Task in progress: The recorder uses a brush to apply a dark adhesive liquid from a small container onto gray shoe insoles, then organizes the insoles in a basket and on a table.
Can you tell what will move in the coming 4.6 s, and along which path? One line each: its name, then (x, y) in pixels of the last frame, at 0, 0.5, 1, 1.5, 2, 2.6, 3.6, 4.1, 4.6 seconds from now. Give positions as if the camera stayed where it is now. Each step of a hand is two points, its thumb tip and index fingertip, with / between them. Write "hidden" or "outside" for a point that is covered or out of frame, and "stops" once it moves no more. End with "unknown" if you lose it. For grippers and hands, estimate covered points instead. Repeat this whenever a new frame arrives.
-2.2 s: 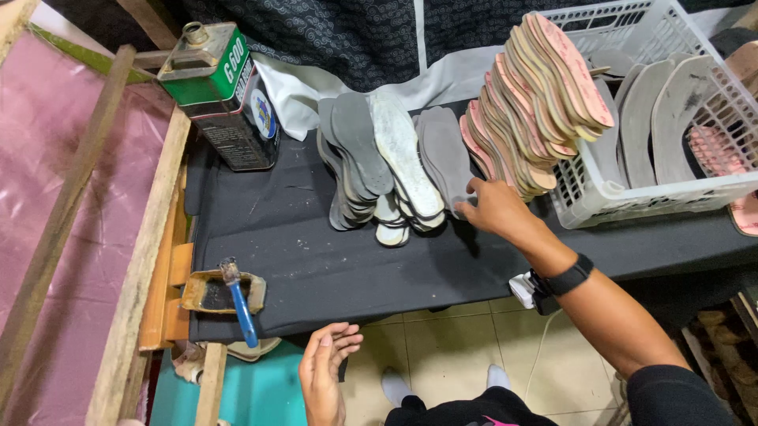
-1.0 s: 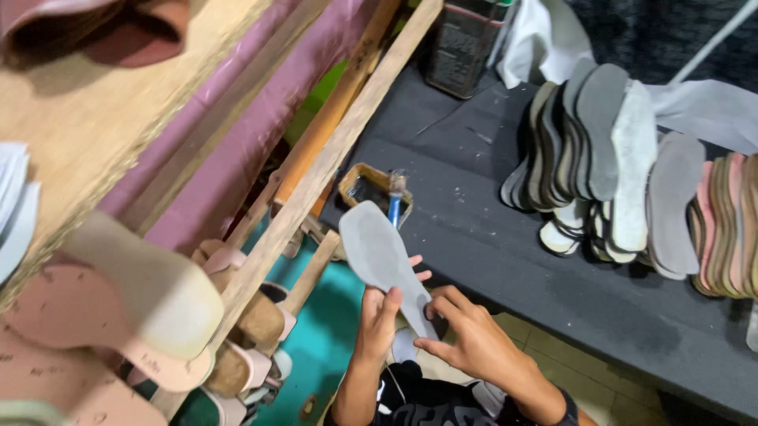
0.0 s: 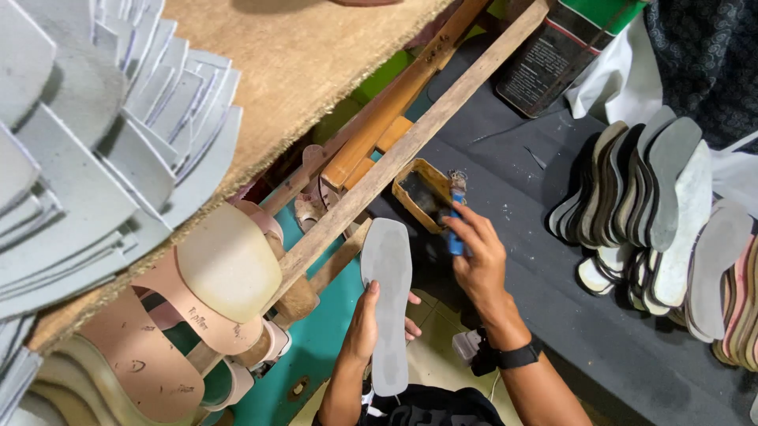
gray shoe insole: (388, 302) (388, 285) (394, 271) (416, 259) (442, 262) (553, 309) outside outside outside
blue-handled glue brush: (456, 214) (458, 221) (477, 216) (492, 225) (555, 234) (707, 336) outside outside outside
left hand: (370, 282)/(405, 283) (363, 260)/(402, 263) (365, 249)/(409, 249) (387, 239)/(431, 236) (409, 236)/(457, 237) (530, 273)/(575, 285) (670, 387)/outside (650, 399)/outside (615, 374)/(670, 405)
right hand: (458, 242)/(443, 219) (456, 225)/(456, 217) (486, 221)/(491, 212) (493, 226)/(500, 219) (585, 244)/(589, 233) outside outside outside outside

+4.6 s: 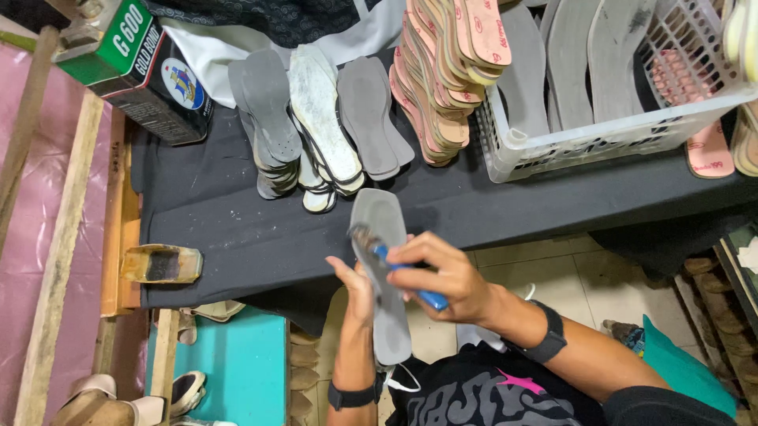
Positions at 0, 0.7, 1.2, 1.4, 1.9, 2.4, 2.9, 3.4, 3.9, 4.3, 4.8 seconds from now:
gray shoe insole: (384, 275) (379, 284) (381, 287) (382, 285) (379, 286) (380, 287) (384, 288) (378, 282) (371, 287) (368, 280) (369, 276)
blue-handled glue brush: (397, 266) (416, 280) (430, 255) (444, 257) (427, 294) (415, 293) (412, 289) (413, 305) (406, 332) (395, 303) (406, 286)
left hand: (324, 259)/(392, 232) (317, 264)/(400, 248) (338, 260)/(399, 276) (339, 256)/(401, 269) (338, 256)/(385, 245) (337, 259)/(391, 255) (332, 261)/(395, 264) (341, 252)/(389, 240) (334, 260)/(379, 243) (335, 264)/(372, 241) (338, 262)/(379, 243)
right hand: (402, 285)/(397, 270) (419, 298)/(412, 291) (443, 280)/(425, 265) (447, 279)/(438, 271) (431, 309)/(423, 301) (422, 309)/(414, 303) (418, 312)/(410, 306) (423, 322)/(410, 312) (416, 342)/(405, 339) (403, 317)/(391, 308) (407, 297)/(403, 286)

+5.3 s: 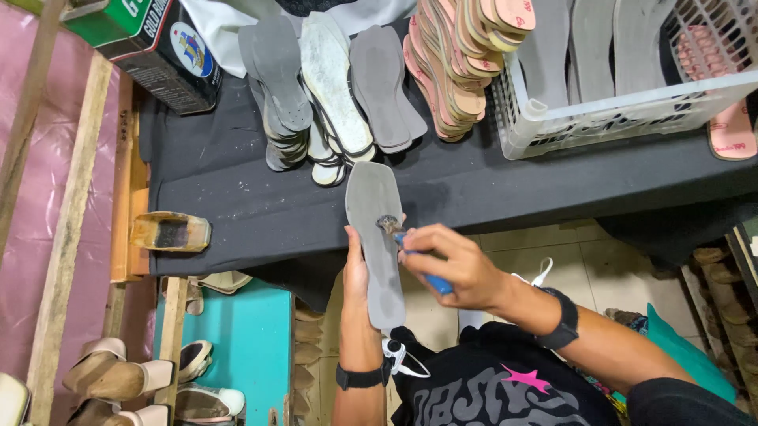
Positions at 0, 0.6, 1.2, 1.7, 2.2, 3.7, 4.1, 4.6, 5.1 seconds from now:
gray shoe insole: (378, 243) (368, 241) (374, 228) (371, 224) (353, 221) (279, 216) (258, 209) (219, 212) (205, 212)
blue-handled glue brush: (415, 253) (409, 289) (406, 292) (399, 296) (376, 302) (303, 276) (257, 248) (196, 280) (177, 270)
left hand: (344, 228)/(389, 213) (332, 231)/(374, 219) (344, 217)/(381, 209) (342, 212)/(380, 206) (323, 211)/(364, 206) (245, 217)/(287, 199) (224, 212)/(265, 194) (186, 214)/(228, 196) (170, 214)/(212, 196)
right hand: (416, 266)/(407, 259) (418, 302)/(409, 295) (407, 303)/(407, 300) (402, 314)/(397, 308) (386, 321)/(379, 317) (320, 292)/(313, 288) (275, 262)/(269, 258) (221, 285)/(208, 283) (197, 283)/(196, 279)

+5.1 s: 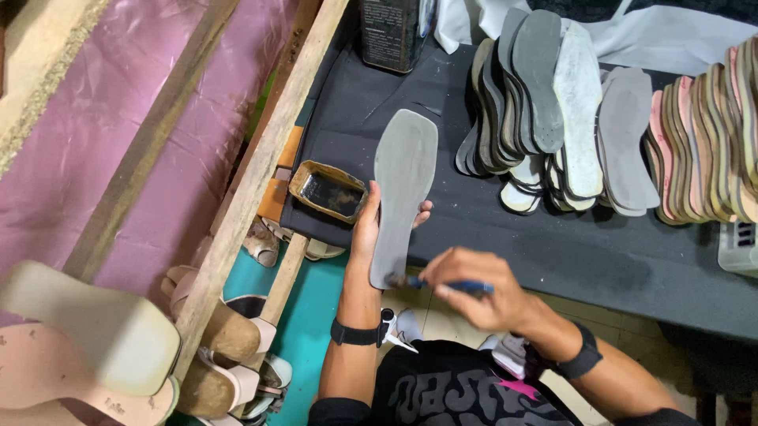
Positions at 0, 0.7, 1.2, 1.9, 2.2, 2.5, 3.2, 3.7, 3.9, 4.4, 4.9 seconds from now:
gray shoe insole: (400, 196) (398, 208) (393, 221) (391, 233) (390, 243) (374, 253) (321, 275) (324, 279) (342, 269) (521, 274) outside
blue-handled glue brush: (438, 284) (424, 256) (434, 231) (456, 208) (434, 250) (405, 250) (365, 195) (356, 193) (364, 203) stops
left hand: (369, 183)/(409, 180) (372, 190)/(410, 194) (370, 204)/(400, 203) (364, 218)/(399, 218) (364, 228)/(397, 233) (351, 239)/(382, 235) (286, 268)/(318, 253) (288, 269)/(323, 252) (307, 257)/(343, 244) (521, 241)/(550, 249) outside
right hand: (434, 300)/(436, 296) (433, 260)/(418, 254) (447, 235)/(435, 223) (452, 217)/(452, 208) (432, 262)/(427, 256) (411, 248)/(406, 242) (362, 206)/(354, 197) (364, 250)/(340, 217) (388, 260)/(361, 221) (589, 270)/(610, 241) outside

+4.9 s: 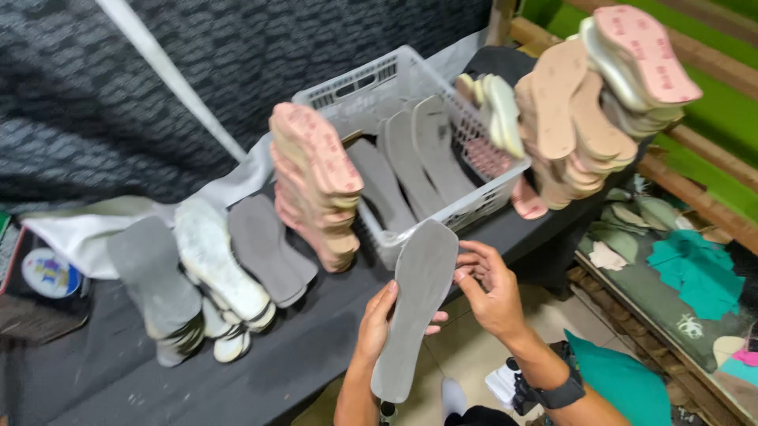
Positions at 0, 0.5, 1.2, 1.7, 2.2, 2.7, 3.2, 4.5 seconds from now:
gray shoe insole: (417, 305) (443, 269) (391, 156) (383, 182) (381, 183) (381, 183) (381, 183) hidden
gray shoe insole: (268, 248) (268, 248) (268, 248) (268, 248) (268, 248) (268, 248) (266, 250) outside
left hand: (390, 280)/(422, 280) (416, 243)/(448, 241) (320, 266)/(337, 249) (309, 278)/(327, 264) (315, 289)/(333, 277) (275, 382)/(293, 363) (154, 424)/(178, 404) outside
right hand: (458, 273)/(462, 244) (484, 203)/(477, 179) (392, 94)/(380, 90) (375, 140)/(364, 133) (367, 138)/(358, 128) (396, 279)/(386, 270) (284, 286)/(288, 269) outside

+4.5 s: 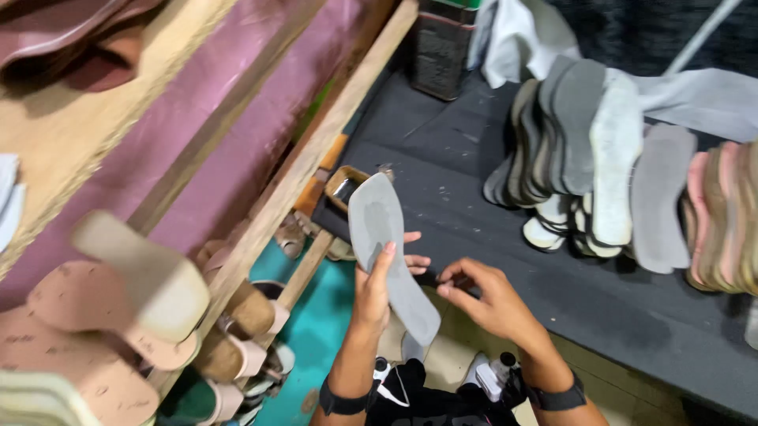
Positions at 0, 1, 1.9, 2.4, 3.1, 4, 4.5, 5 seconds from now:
blue-handled glue brush: (386, 173) (398, 199) (382, 207) (397, 199) (424, 209) (527, 305) (647, 337) (665, 395)
gray shoe insole: (390, 257) (329, 279) (316, 271) (318, 269) (336, 271) (458, 289) (540, 338) (566, 346)
left hand: (389, 244)/(400, 226) (324, 258)/(348, 246) (309, 247)/(334, 238) (312, 247)/(336, 237) (302, 238)/(356, 229) (434, 245)/(478, 264) (526, 282)/(554, 299) (551, 293)/(576, 311)
right hand: (439, 295)/(442, 282) (397, 219)/(384, 203) (375, 213)/(375, 206) (387, 205)/(393, 198) (420, 215)/(421, 205) (538, 331)/(531, 315) (658, 371)/(660, 355) (671, 415)/(688, 408)

